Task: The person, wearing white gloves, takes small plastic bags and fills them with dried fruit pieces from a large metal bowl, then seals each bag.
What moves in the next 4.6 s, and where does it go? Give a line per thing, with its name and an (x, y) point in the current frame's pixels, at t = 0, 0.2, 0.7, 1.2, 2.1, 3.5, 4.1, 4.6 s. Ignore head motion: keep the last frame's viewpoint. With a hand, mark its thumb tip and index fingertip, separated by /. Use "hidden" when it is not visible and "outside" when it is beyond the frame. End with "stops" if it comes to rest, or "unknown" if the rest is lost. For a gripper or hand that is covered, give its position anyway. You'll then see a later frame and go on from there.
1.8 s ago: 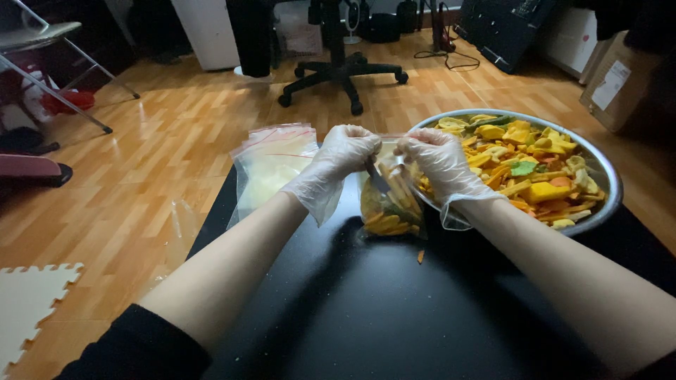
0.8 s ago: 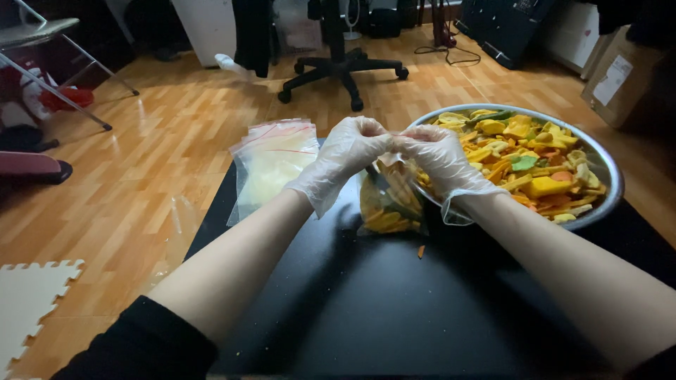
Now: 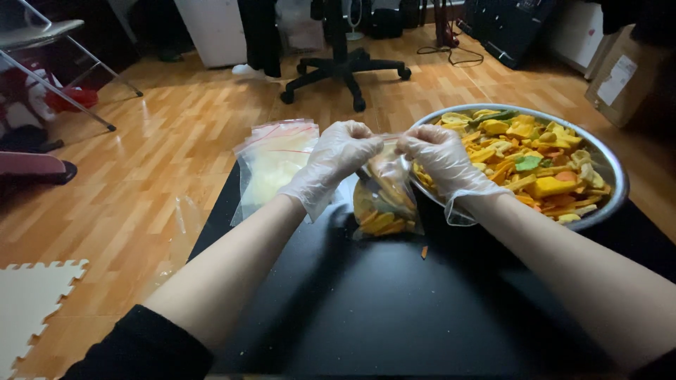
zip bag filled with dried fruit: (386, 193) (385, 195) (382, 199) (383, 198) (390, 185) (386, 158) (375, 164) (379, 178)
left hand: (381, 144)/(376, 146) (391, 147)/(389, 143) (391, 146)/(389, 144) (399, 146)/(392, 145) (362, 141)/(361, 142) (385, 157)/(384, 161) (385, 151)/(379, 159) (388, 168)/(387, 166)
right hand: (393, 140)/(398, 140) (393, 141)/(396, 139) (393, 141)/(396, 142) (396, 142)/(398, 144) (393, 139)/(396, 137) (407, 133)/(409, 134) (400, 140)/(403, 134) (395, 141)/(398, 131)

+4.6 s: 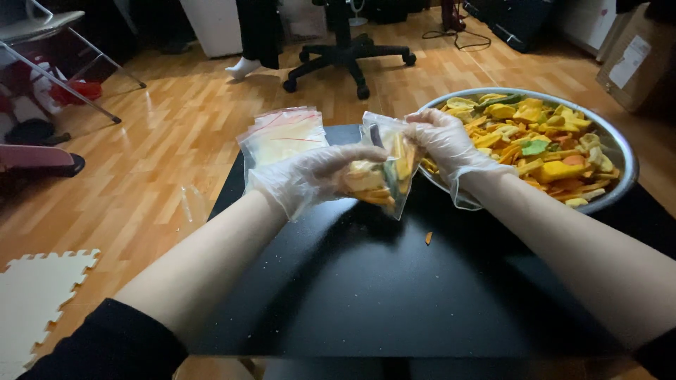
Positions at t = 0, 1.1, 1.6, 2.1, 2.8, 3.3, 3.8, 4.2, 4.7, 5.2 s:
zip bag filled with dried fruit: (383, 166) (379, 160) (377, 160) (381, 169) (338, 129) (364, 137) (369, 151) stops
clear zip bag with red seal: hidden hidden hidden hidden hidden hidden hidden hidden (284, 165) (294, 179)
left hand: (393, 155)/(391, 153) (394, 144)/(391, 155) (390, 160)/(386, 157) (388, 161)/(389, 168) (339, 113)/(333, 111) (369, 139)/(361, 142) (368, 133)/(363, 135) (297, 151)/(303, 142) (260, 146)/(254, 133) (255, 149)/(255, 132)
right hand: (400, 128)/(403, 118) (397, 127)/(405, 116) (390, 130)/(397, 119) (389, 131)/(396, 121) (433, 89)/(413, 102) (434, 89)/(412, 102) (431, 92)/(410, 106) (428, 94)/(408, 109) stops

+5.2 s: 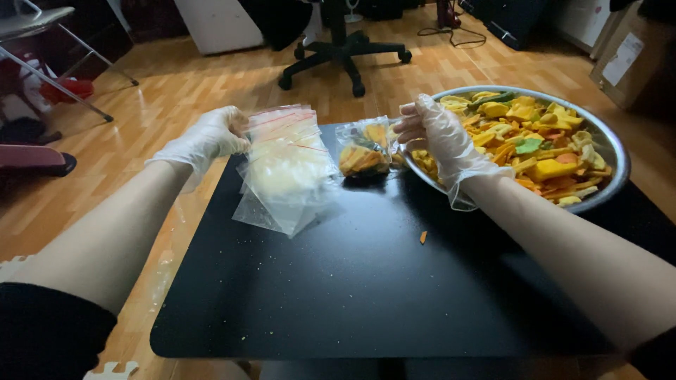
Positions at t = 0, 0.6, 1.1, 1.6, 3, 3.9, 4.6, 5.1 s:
clear zip bag with red seal: (289, 177) (291, 178) (213, 102) (382, 139) (382, 149) (375, 144) (397, 171) (386, 165)
left hand: (250, 147)/(249, 131) (256, 158)/(254, 154) (238, 60)/(226, 66) (384, 126)/(382, 128) (391, 113)/(383, 124) (390, 130)/(377, 114) (407, 137)/(403, 126) (405, 149)/(381, 120)
right hand: (421, 95)/(401, 110) (417, 97)/(399, 111) (398, 115)/(397, 121) (387, 123)/(387, 126) (390, 122)/(395, 130) (390, 116)/(399, 122) (397, 92)/(376, 126) (388, 86)/(366, 116)

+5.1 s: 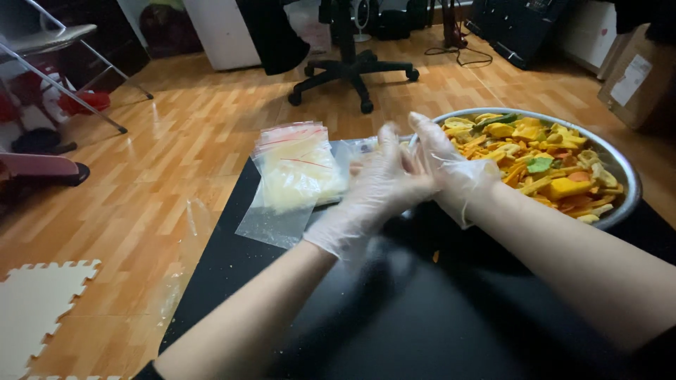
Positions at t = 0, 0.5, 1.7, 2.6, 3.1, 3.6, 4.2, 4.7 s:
clear zip bag with red seal: (399, 185) (388, 179) (397, 177) (394, 180) (412, 165) (414, 168) (391, 183) (390, 190)
small bunch of dried fruit pieces: hidden hidden hidden hidden hidden (457, 131) (442, 153) (423, 134)
left hand: (419, 169)/(395, 141) (402, 190)/(386, 152) (420, 126)/(421, 145) (444, 154)/(420, 120) (463, 128)/(439, 128) (443, 120)/(430, 143) (430, 131)/(402, 125) (406, 122)/(406, 133)
right hand: (403, 107)/(380, 136) (402, 118)/(377, 158) (442, 99)/(400, 137) (447, 150)/(452, 146) (450, 151)/(464, 145) (460, 134)/(467, 136) (436, 156)/(447, 140) (420, 135)/(425, 136)

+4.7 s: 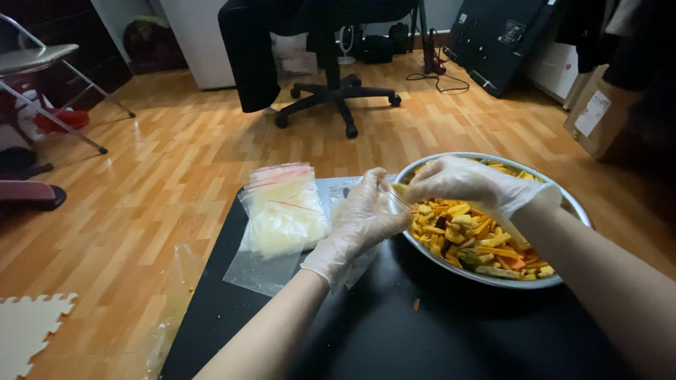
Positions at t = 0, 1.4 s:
left hand: (387, 172)/(387, 181) (411, 198)/(391, 179)
right hand: (399, 195)/(404, 192) (409, 163)/(408, 161)

